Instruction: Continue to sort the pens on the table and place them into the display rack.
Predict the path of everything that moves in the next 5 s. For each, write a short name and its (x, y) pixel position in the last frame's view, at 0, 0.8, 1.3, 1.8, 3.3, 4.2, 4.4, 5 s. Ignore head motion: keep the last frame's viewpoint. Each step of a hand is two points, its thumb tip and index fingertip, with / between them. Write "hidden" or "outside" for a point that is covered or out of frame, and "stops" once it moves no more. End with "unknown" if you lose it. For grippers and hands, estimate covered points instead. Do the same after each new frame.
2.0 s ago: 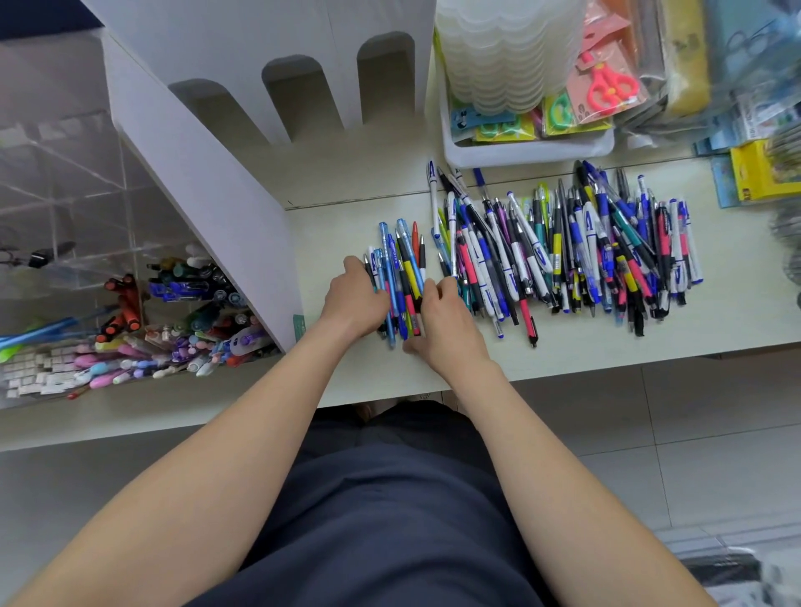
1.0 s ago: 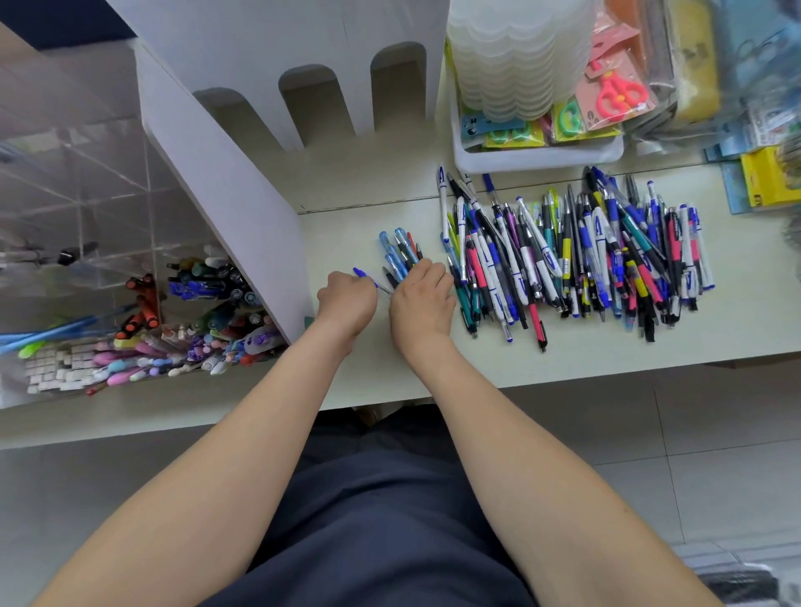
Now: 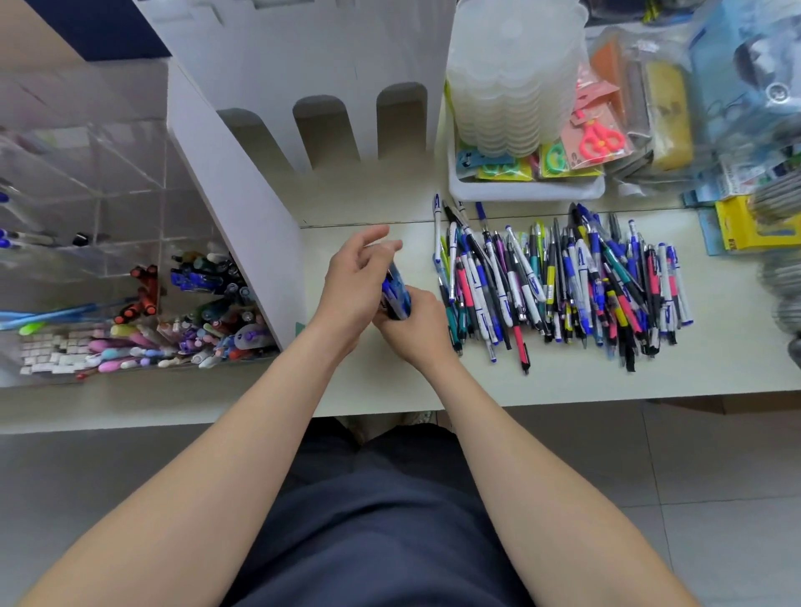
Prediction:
bunch of mostly blue pens: (396, 295) (384, 278) (332, 304) (133, 389) outside outside outside outside
light blue pen: hidden hidden hidden (128, 306) (49, 312) hidden hidden hidden
left hand: (382, 243)/(388, 230) (405, 301)/(383, 276) (372, 290)/(387, 290) (164, 353)/(206, 361) outside outside outside outside
right hand: (380, 311)/(391, 317) (374, 301)/(392, 271) (314, 352)/(347, 277) (89, 305)/(143, 345) (69, 331)/(68, 322) outside outside outside

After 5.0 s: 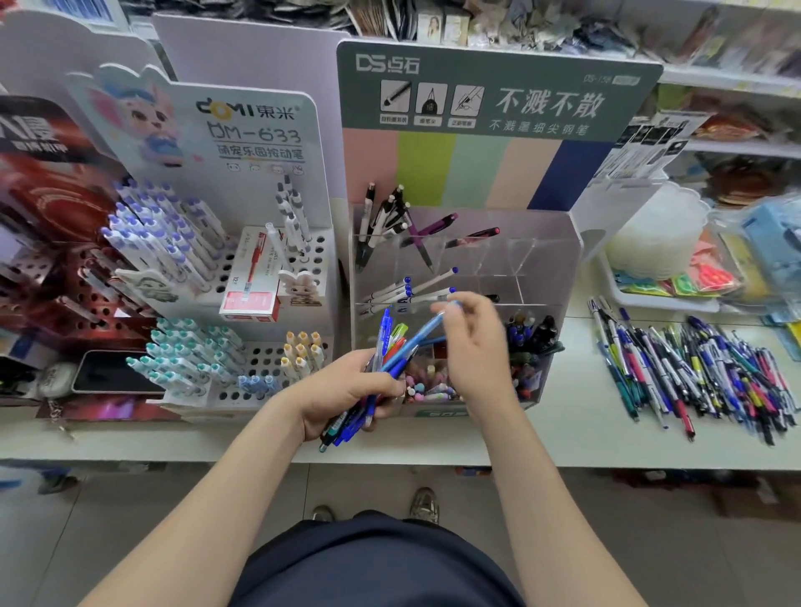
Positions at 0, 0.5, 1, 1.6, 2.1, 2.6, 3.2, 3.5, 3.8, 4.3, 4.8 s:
bunch of mostly blue pens: (367, 386) (361, 372) (366, 371) (380, 359) (375, 344) (404, 341) (445, 340) (461, 351) (476, 358) (465, 345) (455, 319)
pair of blue-capped pens: hidden hidden hidden (424, 320) (394, 337) (429, 326) (516, 300) stops
lime green pen: hidden hidden hidden (385, 311) (357, 287) (375, 286) (429, 282) (444, 293) (474, 295) (438, 291) (411, 281)
white pen with blue clip: hidden hidden hidden hidden (363, 313) (384, 313) (431, 309) (447, 321) (470, 326) (446, 321) (429, 301)
orange-red pen: hidden hidden hidden (384, 336) (387, 319) (389, 303) (433, 311) (455, 315) (454, 313) (452, 309) (431, 288)
left hand: (405, 392)/(410, 383) (410, 374)/(395, 338) (408, 380)/(395, 332) (422, 349)/(409, 334) (387, 318)/(399, 312) (419, 307)/(414, 297) (468, 307)/(469, 320) (484, 321)/(480, 315) (508, 335)/(496, 318) (477, 313)/(479, 317) (454, 281)/(459, 293)
right hand: (454, 305)/(448, 298) (438, 350)/(424, 310) (420, 323)/(421, 324) (423, 338)/(423, 335) (407, 341)/(411, 324) (434, 345)/(422, 350) (532, 302)/(522, 297) (531, 287)/(540, 264) (494, 311)/(486, 324) (545, 291)/(532, 292) (496, 332)/(479, 312)

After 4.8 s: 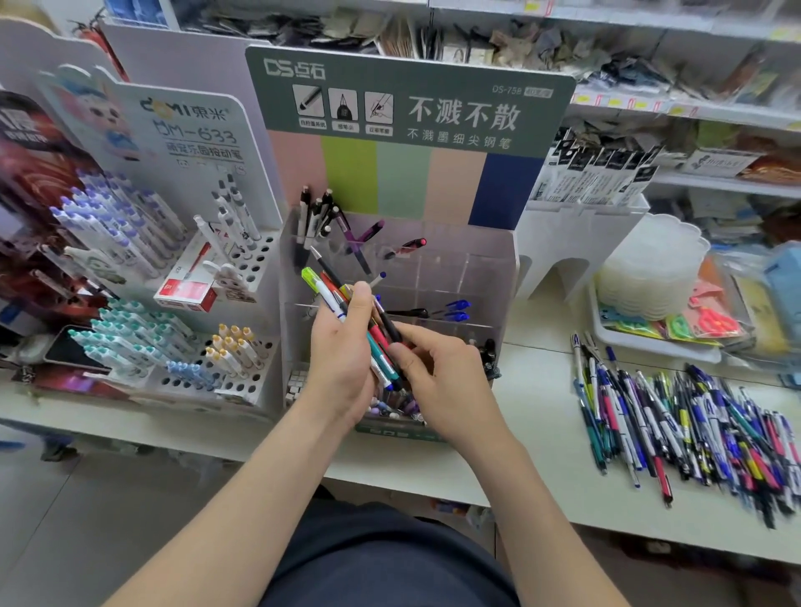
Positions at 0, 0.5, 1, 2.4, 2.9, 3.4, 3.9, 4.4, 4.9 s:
bunch of mostly blue pens: (359, 325) (352, 312) (365, 323) (388, 396) (319, 383) (267, 380) (309, 373) (340, 361) (315, 349)
pink and black pens: (383, 328) (440, 235) (402, 224) (390, 237) stops
lime green pen: (314, 282) (319, 265) (358, 268) (439, 324) (405, 284) (321, 348) hidden hidden hidden
white pen with blue clip: (332, 303) (335, 288) (354, 296) (405, 349) (317, 341) (254, 345) (318, 331) (358, 318) (422, 241)
yellow and black pen: hidden (348, 279) (379, 296) (422, 375) (351, 351) (289, 338) (308, 326) (327, 314) (347, 301)
teal and black pen: hidden hidden hidden (364, 427) (312, 445) (280, 441) (300, 435) (317, 423) (315, 405)
orange-red pen: (335, 290) (372, 331) (368, 307) (419, 356) (328, 338) (258, 337) (274, 329) (291, 320) (308, 312)
left hand: (360, 286)/(368, 299) (365, 276)/(365, 285) (382, 293)/(392, 286) (417, 380)/(420, 377) (328, 362)/(341, 361) (281, 353)/(270, 325) (343, 333)/(337, 292) (377, 340)/(387, 299) (335, 314)/(344, 300)
right hand: (396, 343)/(381, 320) (461, 237)/(466, 232) (424, 222)/(411, 221) (452, 303)/(436, 311) (417, 303)/(401, 275) (332, 340)/(317, 332) (317, 311)/(315, 297) (350, 313)/(356, 300) (430, 243)/(424, 216)

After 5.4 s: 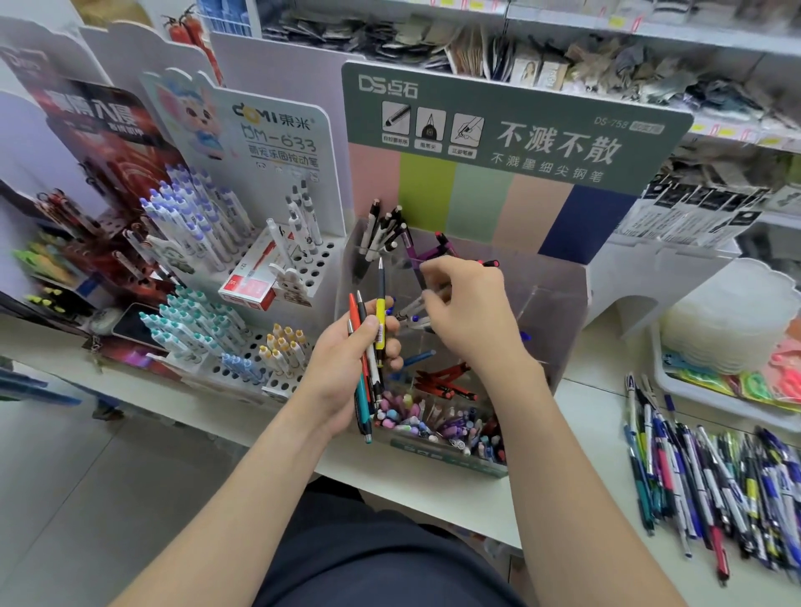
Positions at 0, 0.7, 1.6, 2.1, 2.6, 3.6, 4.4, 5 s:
bunch of mostly blue pens: (367, 357) (383, 361) (419, 343) (366, 318) (355, 320) hidden hidden hidden
yellow and black pen: (380, 315) (485, 278) (516, 279) stops
black and white pen: (369, 347) (388, 339) (424, 328) (421, 265) (383, 224) (386, 233) stops
teal and black pen: (363, 403) (381, 403) (415, 380) (383, 340) (370, 344) (598, 283) (563, 280) (563, 280)
orange-red pen: (355, 319) (379, 313) (412, 299) (337, 279) (328, 283) (440, 305) (489, 372) (448, 373)
left hand: (377, 318)/(392, 307) (396, 317)/(415, 308) (421, 308)/(437, 307) (349, 280)/(354, 266) (345, 302)/(341, 289) (430, 323)/(453, 301) (422, 372)/(421, 367) (418, 397)/(429, 364)
right hand: (430, 289)/(423, 264) (507, 298)/(482, 293) (469, 321)/(474, 322) (436, 285)/(432, 280) (389, 224)/(395, 188) (623, 284)/(623, 279) (500, 375)/(495, 370) (460, 381)/(457, 381)

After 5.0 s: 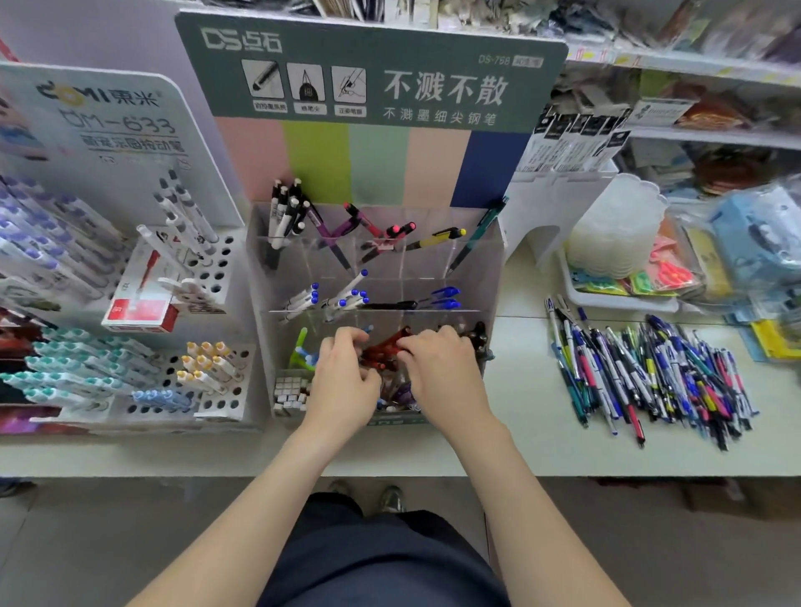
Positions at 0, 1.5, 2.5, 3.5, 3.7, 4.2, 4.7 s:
left hand: (366, 376)/(369, 340) (570, 393)/(566, 382) (547, 373)/(536, 357) (541, 337)/(537, 305) (546, 337)/(549, 315) (546, 349)/(544, 325) (560, 366)/(555, 369)
right hand: (403, 349)/(400, 349) (613, 401)/(606, 394) (569, 337)/(568, 319) (562, 391)/(604, 356) (569, 396)/(611, 360) (578, 416)/(613, 380) (560, 402)/(581, 379)

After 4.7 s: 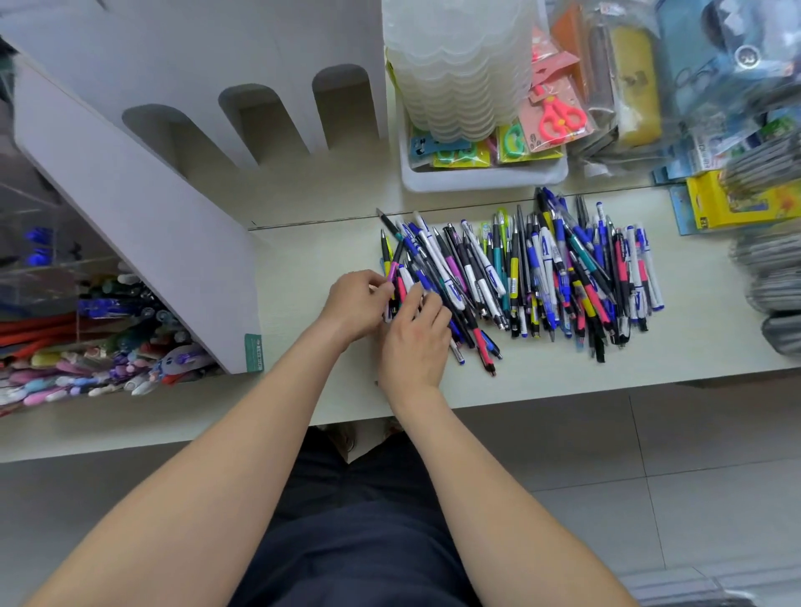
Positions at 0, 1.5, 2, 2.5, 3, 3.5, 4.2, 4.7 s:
bunch of assorted pens: (398, 285) (378, 303) (372, 295) (354, 300) (351, 292) (344, 297) (351, 270) (357, 280)
left hand: (386, 286)/(388, 288) (351, 338)/(337, 318) (379, 287)/(329, 291) (356, 310)/(330, 287) (315, 330)/(315, 320) (300, 312)/(300, 291) (326, 209)/(348, 206) (300, 269)/(328, 258)
right hand: (393, 329)/(423, 296) (380, 349)/(419, 314) (388, 360)/(411, 307) (362, 360)/(379, 313) (336, 328)/(382, 289) (365, 319)/(371, 311) (339, 288)/(353, 285) (352, 290)/(362, 285)

